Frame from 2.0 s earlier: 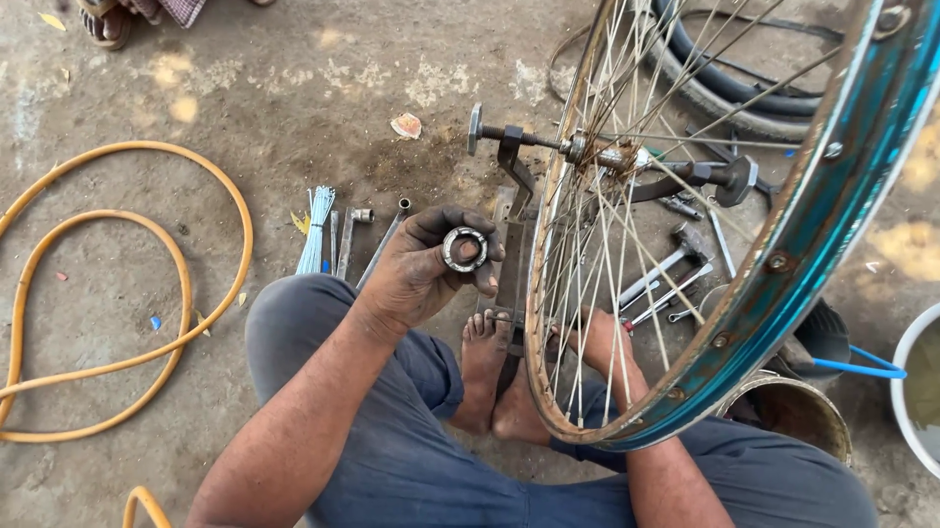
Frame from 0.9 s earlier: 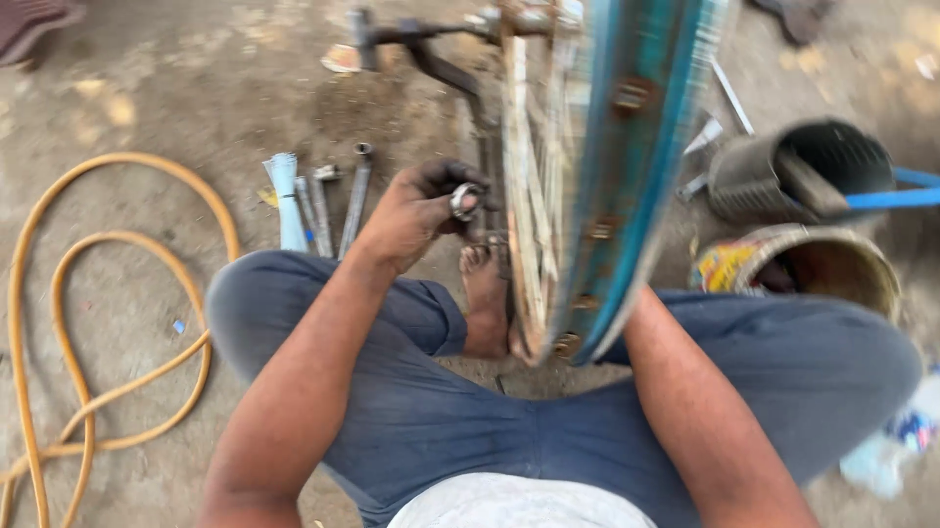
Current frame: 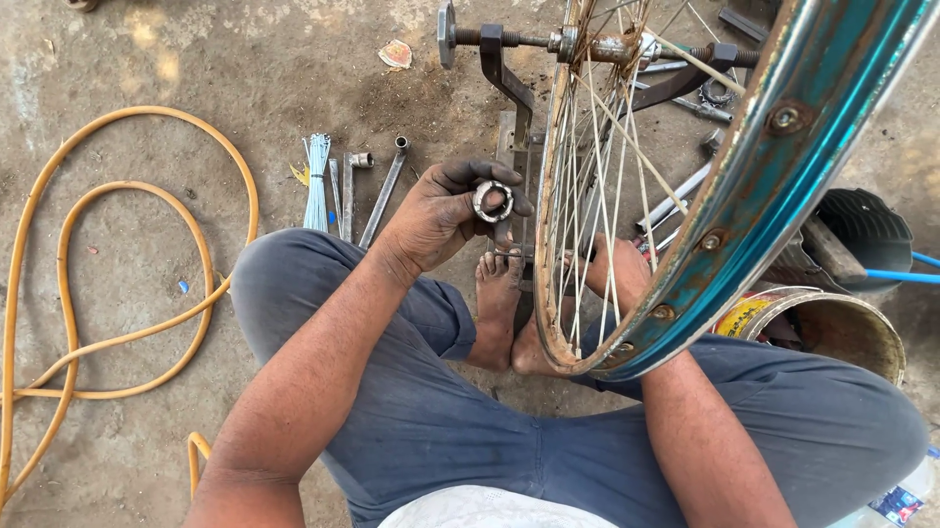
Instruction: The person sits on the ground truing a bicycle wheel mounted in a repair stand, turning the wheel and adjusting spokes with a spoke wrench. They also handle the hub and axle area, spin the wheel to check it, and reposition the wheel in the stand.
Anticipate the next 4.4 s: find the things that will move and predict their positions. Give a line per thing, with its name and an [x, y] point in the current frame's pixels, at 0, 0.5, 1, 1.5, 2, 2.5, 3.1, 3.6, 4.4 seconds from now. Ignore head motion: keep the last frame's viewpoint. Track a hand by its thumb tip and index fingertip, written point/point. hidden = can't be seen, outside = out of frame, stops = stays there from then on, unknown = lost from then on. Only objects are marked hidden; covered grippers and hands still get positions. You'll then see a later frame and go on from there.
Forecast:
teal-rimmed spoked bicycle wheel: [668, 147] [668, 147] [500, 159] [538, 170] [567, 181] [571, 185] [541, 181] [534, 174] [514, 164]
ring-shaped metal spoke wrench: [492, 201] [492, 226] [491, 241] [505, 257] [515, 262] [513, 270] [509, 257] stops
left hand: [495, 194]/[506, 177] [470, 221]/[471, 208] [491, 234]/[484, 218] [517, 260]/[516, 235] [525, 263]/[527, 250] [518, 275]/[515, 255] [516, 271]/[513, 255] [514, 270]/[507, 254] [515, 265]/[515, 238]
right hand: [568, 259]/[596, 252] [559, 258]/[568, 246] [547, 257]/[568, 249] [546, 259]/[565, 250] [545, 256]/[565, 250] [544, 259]/[565, 249] [545, 258]/[565, 249] [545, 258]/[566, 251] [601, 236]/[624, 242]

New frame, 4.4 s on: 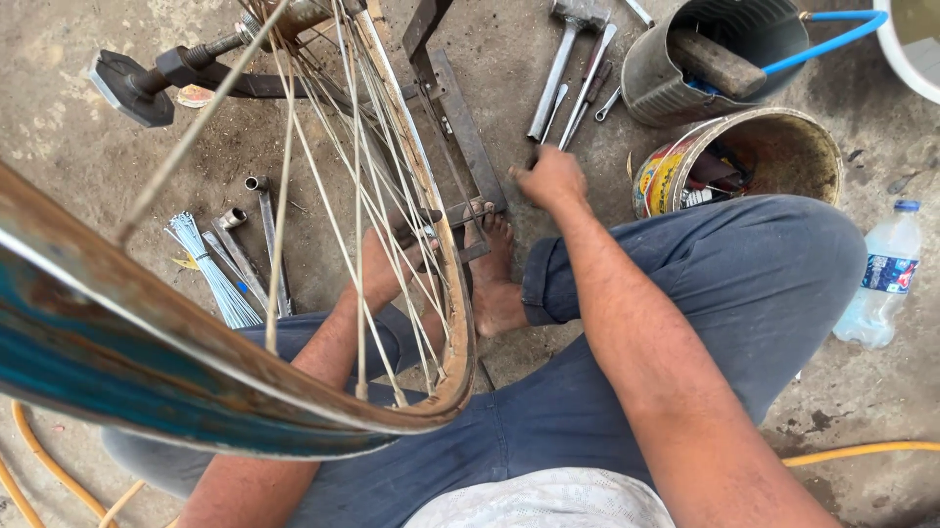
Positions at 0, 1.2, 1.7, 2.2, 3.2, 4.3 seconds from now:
teal-rimmed spoked bicycle wheel: [294, 205] [288, 182] [292, 217] [294, 210] [312, 180] [294, 197]
ring-shaped metal spoke wrench: [423, 233] [432, 226] [426, 217] [426, 216] hidden [425, 207]
left hand: [434, 245]/[424, 217] [444, 245]/[430, 230] [439, 218]/[418, 206] [430, 221]/[416, 216] [386, 350]/[432, 312] [428, 215]/[417, 196]
right hand: [508, 167]/[535, 159] [485, 273]/[499, 252] [462, 295]/[472, 271] [468, 298]/[473, 272] [509, 283]/[526, 276] [481, 309]/[489, 277]

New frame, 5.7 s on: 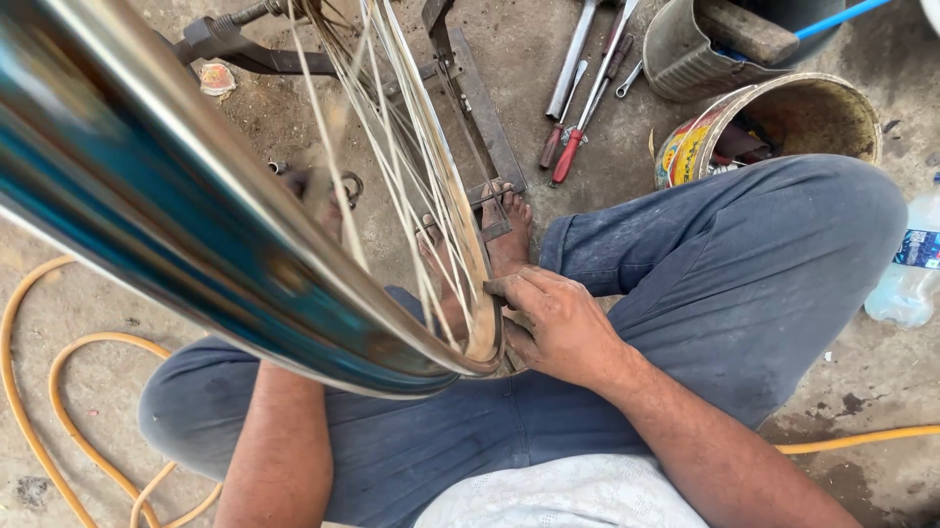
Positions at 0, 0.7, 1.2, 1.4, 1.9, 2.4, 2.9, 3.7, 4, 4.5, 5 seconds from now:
teal-rimmed spoked bicycle wheel: [301, 169] [311, 175] [309, 169] [307, 166] [311, 181] [315, 190] [319, 183] [320, 196] stops
ring-shaped metal spoke wrench: [348, 186] [364, 186] [370, 196] [379, 189] [377, 192] [387, 187] [397, 194] [400, 194] [398, 191] [415, 207] [437, 227]
left hand: [337, 197]/[304, 175] [357, 193]/[350, 179] [371, 197]/[365, 180] [366, 194]/[361, 182] [379, 189]/[371, 176] [377, 193]/[374, 180] [399, 196]/[392, 176] [405, 198]/[395, 177] [401, 200]/[395, 181] [421, 209]/[414, 188] [447, 229]/[434, 194]
right hand: [506, 325]/[491, 286] [504, 321]/[498, 277] [498, 318]/[492, 276] [493, 341]/[490, 308] [484, 349]/[495, 313] [488, 347]/[494, 319] [494, 336]/[496, 311] [503, 321]/[499, 291] [497, 318]/[494, 287] [502, 328]/[502, 297] [497, 319]/[492, 290]

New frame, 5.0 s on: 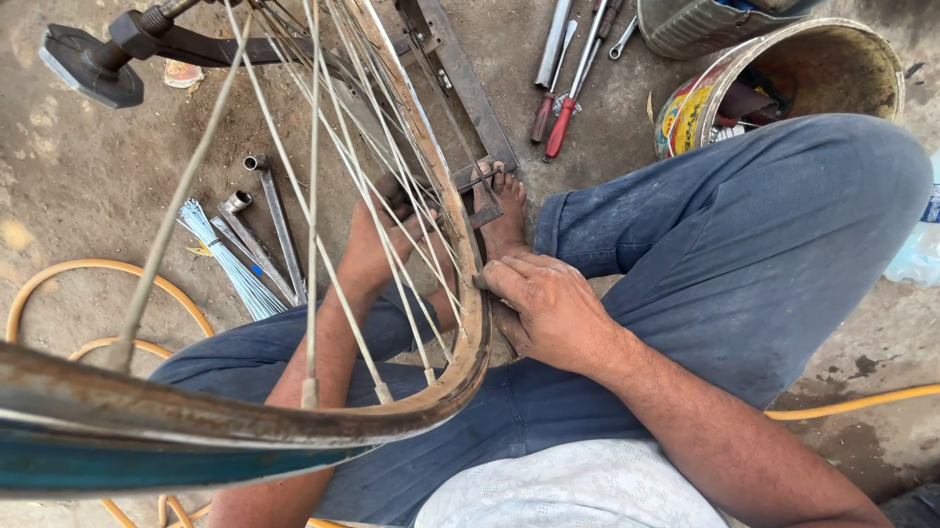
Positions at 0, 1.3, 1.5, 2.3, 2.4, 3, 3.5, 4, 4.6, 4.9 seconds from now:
teal-rimmed spoked bicycle wheel: [294, 198] [287, 204] [284, 207] [283, 203] [285, 205] [287, 178] [287, 162] outside outside outside
ring-shaped metal spoke wrench: [427, 216] [435, 222] [432, 217] [439, 220] [440, 224] [448, 271] hidden hidden hidden hidden
left hand: [438, 217]/[422, 180] [440, 224]/[429, 203] [442, 225]/[428, 201] [438, 229]/[433, 200] [439, 234]/[432, 201] [439, 282]/[440, 232] [402, 249]/[422, 236] [477, 264]/[488, 247] [474, 202]/[458, 200] [472, 192]/[459, 192]
right hand: [493, 312]/[485, 283] [497, 316]/[488, 288] [498, 317]/[490, 291] [497, 312]/[495, 284] [500, 311]/[498, 273] [473, 331]/[444, 260] [487, 305]/[456, 269] [535, 287]/[532, 253] [507, 242]/[497, 215] [504, 260]/[494, 229]

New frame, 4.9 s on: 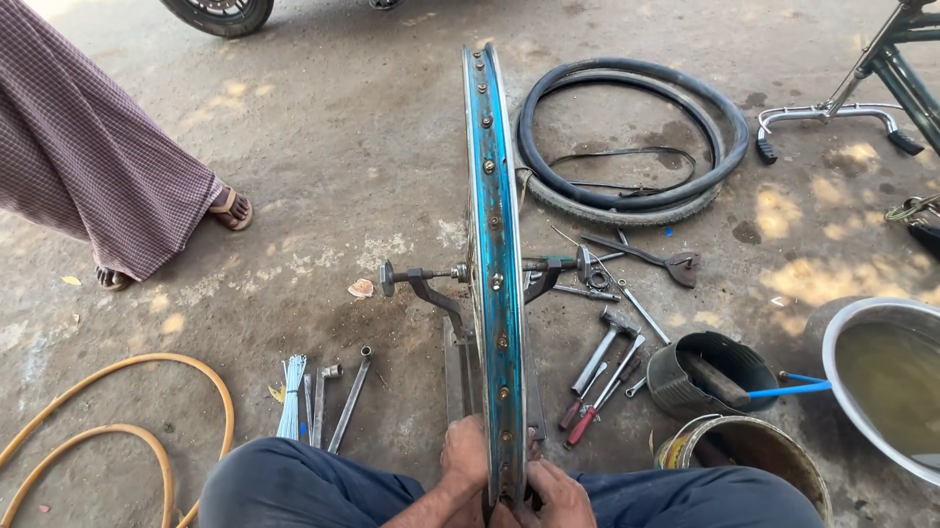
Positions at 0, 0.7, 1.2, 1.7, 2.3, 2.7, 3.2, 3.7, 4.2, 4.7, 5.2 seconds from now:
teal-rimmed spoked bicycle wheel: [495, 274] [507, 272] [514, 272] [511, 274] [514, 273] stops
ring-shaped metal spoke wrench: hidden [492, 464] [489, 452] [488, 444] [480, 430] [486, 422] [490, 428] [488, 431] [492, 441] [496, 454] [502, 469]
left hand: [504, 433]/[492, 431] [492, 463]/[519, 449] [505, 461]/[503, 444] [496, 446]/[505, 442] [475, 431]/[480, 416] [487, 428]/[493, 413] [490, 438]/[495, 426] [495, 439]/[495, 426] [496, 436]/[499, 428] [494, 437]/[491, 434] [499, 464]/[522, 454]
right hand: [509, 502]/[511, 469] [555, 481]/[563, 480] [539, 499]/[537, 466] [526, 496]/[520, 461] [531, 488]/[524, 463] [530, 493]/[523, 469] [531, 488]/[523, 468] [531, 485]/[524, 463] [531, 485]/[528, 463] [538, 485]/[530, 469] [559, 481]/[563, 488]

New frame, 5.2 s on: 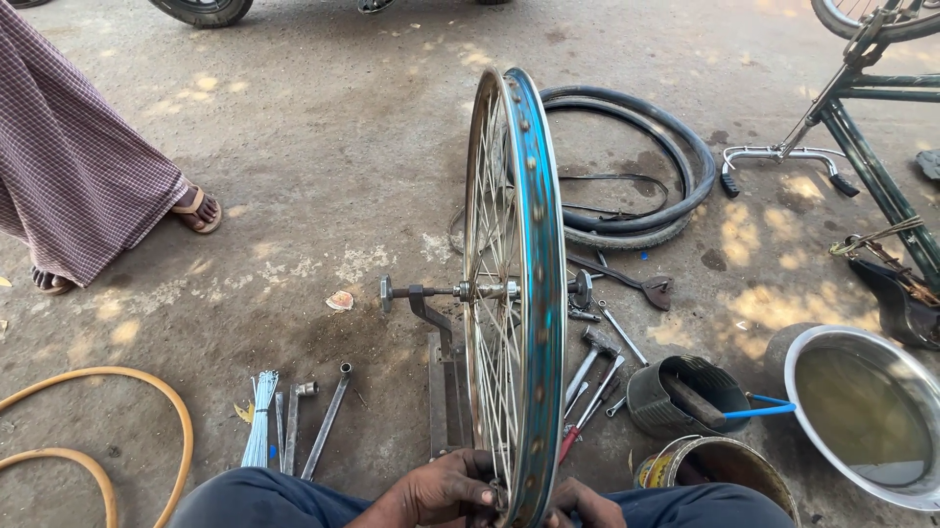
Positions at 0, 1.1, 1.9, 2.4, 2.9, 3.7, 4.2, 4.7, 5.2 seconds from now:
teal-rimmed spoked bicycle wheel: [513, 290] [522, 290] [518, 292] [514, 294] [567, 296] [575, 294] [588, 302] stops
ring-shaped metal spoke wrench: [496, 494] [490, 468] [469, 411] [458, 408] [426, 379] [367, 361] [375, 367] [380, 368] [387, 371]
left hand: [495, 490]/[515, 478] [495, 476]/[487, 470] [480, 414]/[474, 409] [468, 411]/[461, 404] [435, 375]/[444, 382] [388, 359]/[391, 365] [398, 366]/[400, 373] [404, 370]/[407, 376] [411, 375]/[413, 382]
right hand: [548, 504]/[552, 512] [535, 500]/[528, 477] [599, 472]/[556, 429] [592, 313]/[563, 318] [605, 448]/[612, 456] [537, 464]/[544, 464] [542, 461]/[549, 451] [540, 461]/[546, 454] [538, 463]/[546, 459]

